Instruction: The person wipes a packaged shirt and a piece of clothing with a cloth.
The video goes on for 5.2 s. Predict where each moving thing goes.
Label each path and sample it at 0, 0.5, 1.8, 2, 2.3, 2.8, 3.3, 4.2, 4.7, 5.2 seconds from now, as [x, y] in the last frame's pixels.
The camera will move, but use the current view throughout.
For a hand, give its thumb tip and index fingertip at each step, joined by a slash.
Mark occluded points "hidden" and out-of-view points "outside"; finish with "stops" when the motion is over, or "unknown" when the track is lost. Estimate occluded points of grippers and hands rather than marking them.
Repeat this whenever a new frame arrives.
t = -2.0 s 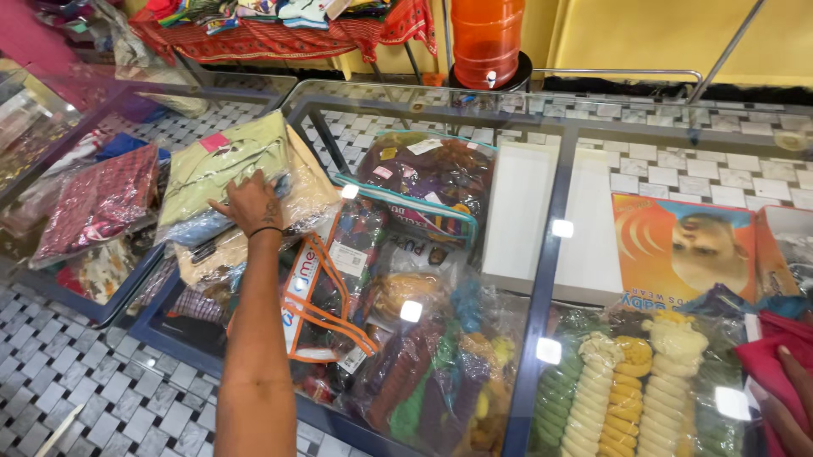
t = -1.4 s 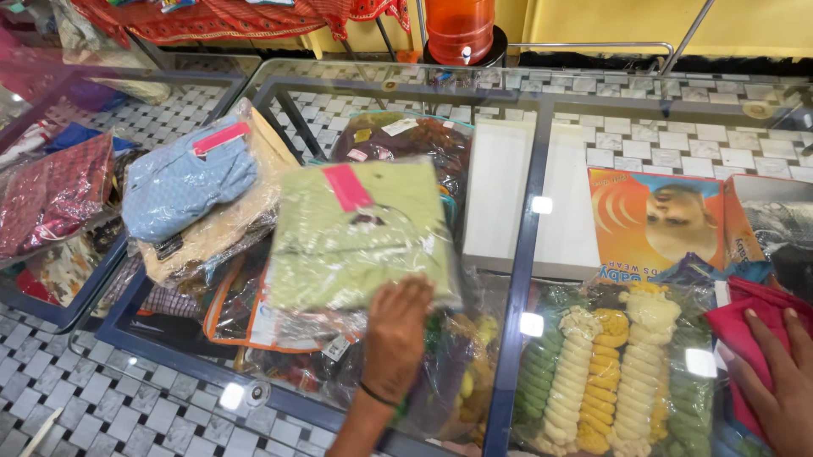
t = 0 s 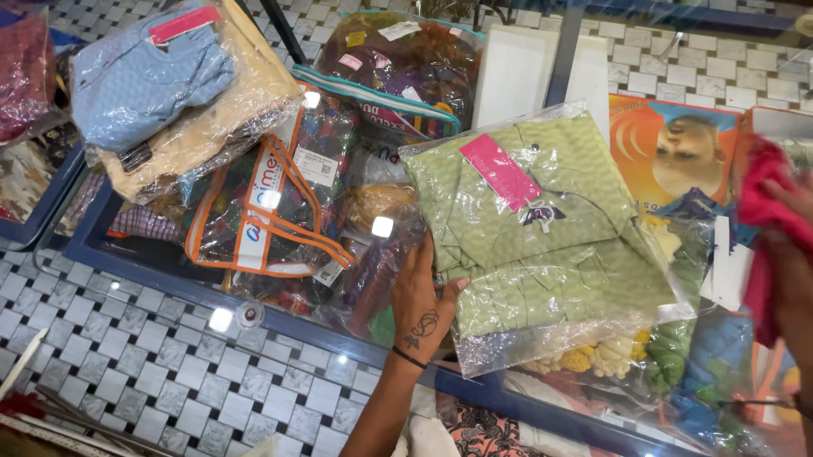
light green shirt in clear plastic packaging: [540, 231] [538, 233] [530, 235] [534, 237] [534, 237] [533, 235] [520, 233] [497, 228] [487, 235] [497, 232]
red wiping cloth: hidden [477, 244] [534, 282] [536, 298] [537, 276] [541, 270] [601, 260] [558, 286] [570, 161] [548, 194]
left hand: [468, 282]/[427, 228] [453, 285]/[426, 230] [476, 303]/[419, 228] [479, 337]/[422, 246] [480, 338]/[426, 248] [478, 338]/[426, 245] [470, 328]/[429, 245] [382, 277]/[374, 223] [506, 331]/[429, 249] [506, 335]/[433, 242]

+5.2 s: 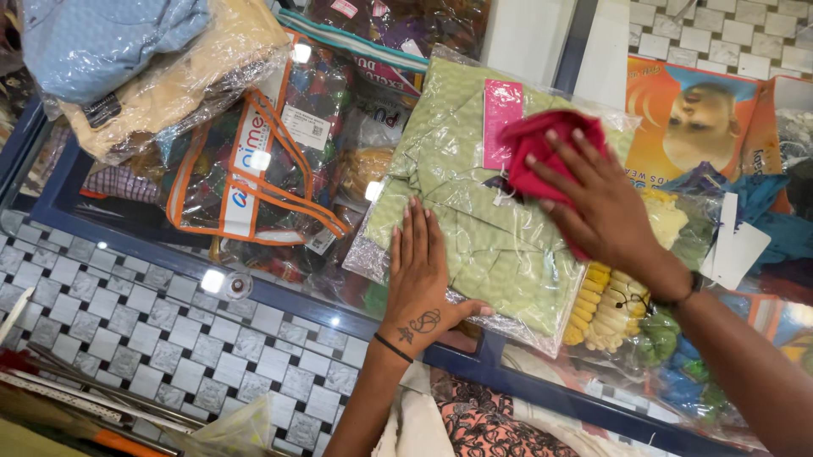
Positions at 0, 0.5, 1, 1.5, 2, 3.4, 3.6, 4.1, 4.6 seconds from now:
light green shirt in clear plastic packaging: [495, 203] [498, 201] [494, 204] [496, 216] [456, 217] [459, 215] [461, 209] stops
red wiping cloth: [554, 165] [506, 230] [490, 233] [577, 140] [608, 261] [506, 187] [484, 202] [476, 172] [509, 149]
left hand: [495, 310]/[426, 210] [490, 310]/[426, 208] [488, 311]/[424, 207] [476, 310]/[424, 208] [505, 306]/[472, 243] [495, 302]/[392, 224] stops
right hand: [544, 213]/[530, 167] [512, 277]/[491, 227] [492, 274]/[477, 220] [559, 151]/[575, 110] [599, 242]/[603, 228] [487, 224]/[485, 174] [475, 243]/[461, 196] [464, 221]/[450, 175] [483, 193]/[473, 148]

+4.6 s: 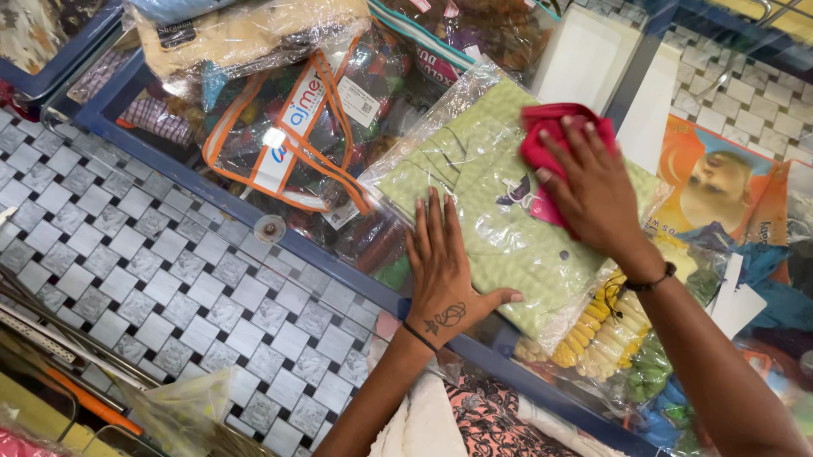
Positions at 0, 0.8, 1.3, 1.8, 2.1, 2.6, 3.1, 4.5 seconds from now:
red wiping cloth: [567, 152] [512, 193] [505, 194] [516, 189] [527, 221] [523, 254] [618, 186] [452, 262]
left hand: [522, 295]/[443, 199] [522, 296]/[441, 196] [517, 297]/[439, 200] [520, 296]/[440, 196] [509, 299]/[440, 194] [497, 297]/[443, 189] [495, 301]/[429, 200] [420, 314]/[379, 252]
right hand: [532, 189]/[530, 146] [504, 233]/[497, 184] [499, 239]/[490, 189] [505, 242]/[494, 193] [521, 261]/[518, 209] [517, 294]/[514, 240] [606, 201]/[618, 166] [450, 299]/[434, 242]

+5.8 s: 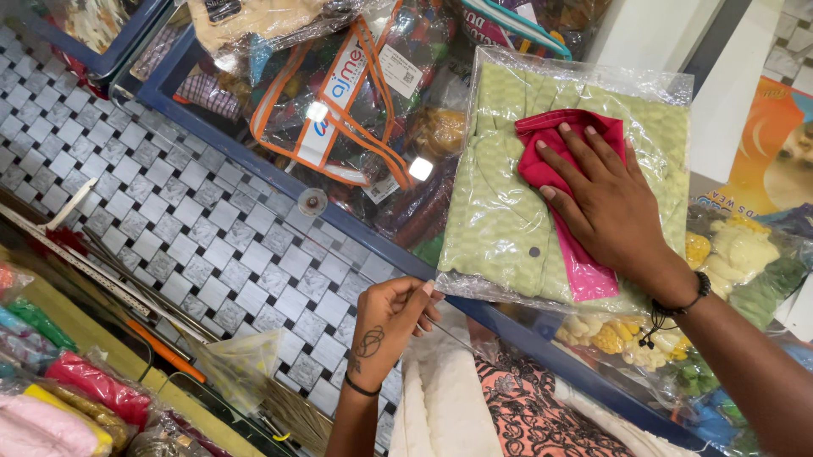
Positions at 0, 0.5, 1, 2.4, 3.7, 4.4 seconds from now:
light green shirt in clear plastic packaging: [568, 182] [568, 182] [579, 163] [583, 162] [576, 156] [571, 150]
red wiping cloth: [569, 163] [571, 163] [587, 146] [610, 132] [633, 246] [629, 238]
left hand: [430, 287]/[440, 300] [447, 294]/[443, 290] [459, 253]/[449, 239] [455, 234]/[476, 255] [503, 245]/[508, 244] [532, 257]/[539, 263]
right hand: [545, 191]/[544, 143] [546, 193]/[545, 144] [555, 172]/[557, 127] [585, 154]/[584, 111] [635, 297]/[626, 248] [628, 288]/[625, 241]

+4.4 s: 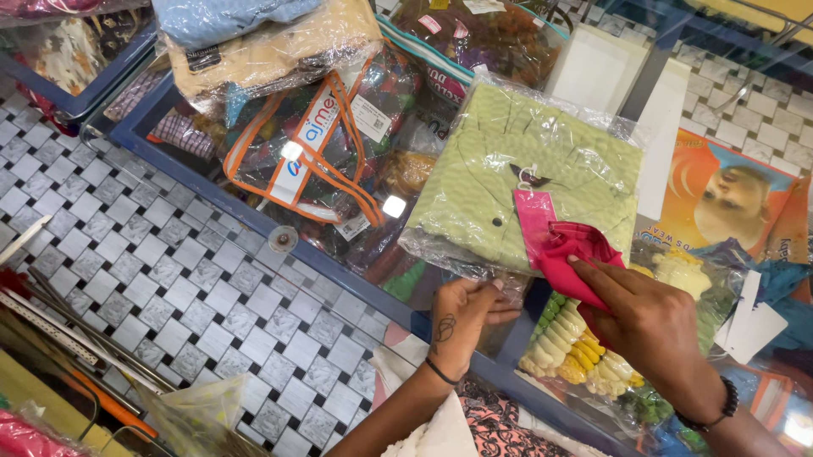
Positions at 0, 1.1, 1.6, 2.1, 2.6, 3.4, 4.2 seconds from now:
red wiping cloth: [579, 260] [553, 287] [646, 227] [549, 214] [571, 167] [554, 223] [550, 231]
left hand: [497, 281]/[504, 287] [526, 306]/[546, 328] [498, 314]/[504, 281] [517, 302]/[532, 270] [511, 304]/[523, 281] stops
right hand: [582, 306]/[576, 263] [567, 327]/[547, 289] [632, 251]/[635, 203] [526, 252]/[518, 194] [541, 186]/[537, 142] [529, 253]/[536, 198] [533, 263]/[523, 213]

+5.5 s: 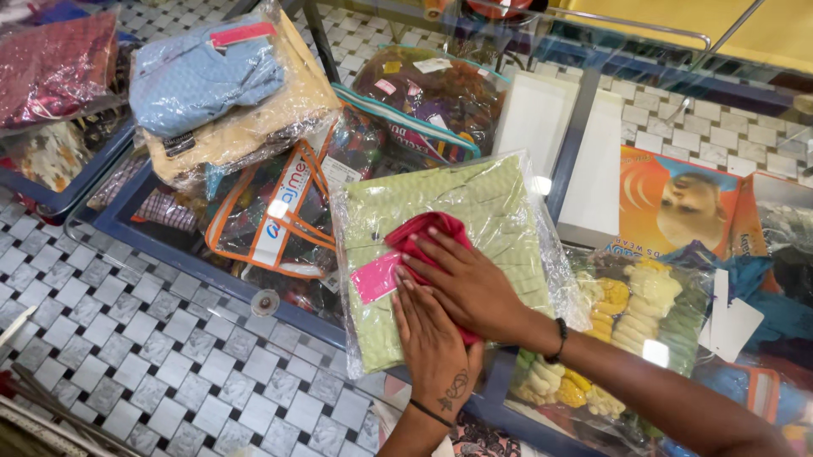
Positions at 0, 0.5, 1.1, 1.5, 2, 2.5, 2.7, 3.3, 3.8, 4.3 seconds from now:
light green shirt in clear plastic packaging: [447, 260] [438, 263] [436, 237] [434, 227] [436, 219] [436, 224] [437, 219] [435, 219] [424, 237] [411, 247]
red wiping cloth: [434, 263] [451, 258] [514, 238] [505, 233] [466, 290] [467, 276] [468, 295] [456, 306] [538, 222] [510, 305]
left hand: [487, 324]/[413, 279] [480, 324]/[420, 275] [446, 292]/[439, 243] [414, 284]/[403, 218] [412, 285]/[404, 214] [413, 286]/[402, 214] [416, 288]/[401, 212] [415, 285]/[399, 210] [399, 284]/[394, 213] [481, 333]/[431, 272]
right hand: [436, 275]/[420, 242] [442, 263]/[439, 221] [484, 254]/[491, 207] [481, 259]/[480, 210] [456, 316]/[441, 268] [450, 306]/[451, 247] [453, 333]/[441, 273] [443, 349]/[434, 284] [504, 223]/[519, 188] [515, 298]/[502, 269]

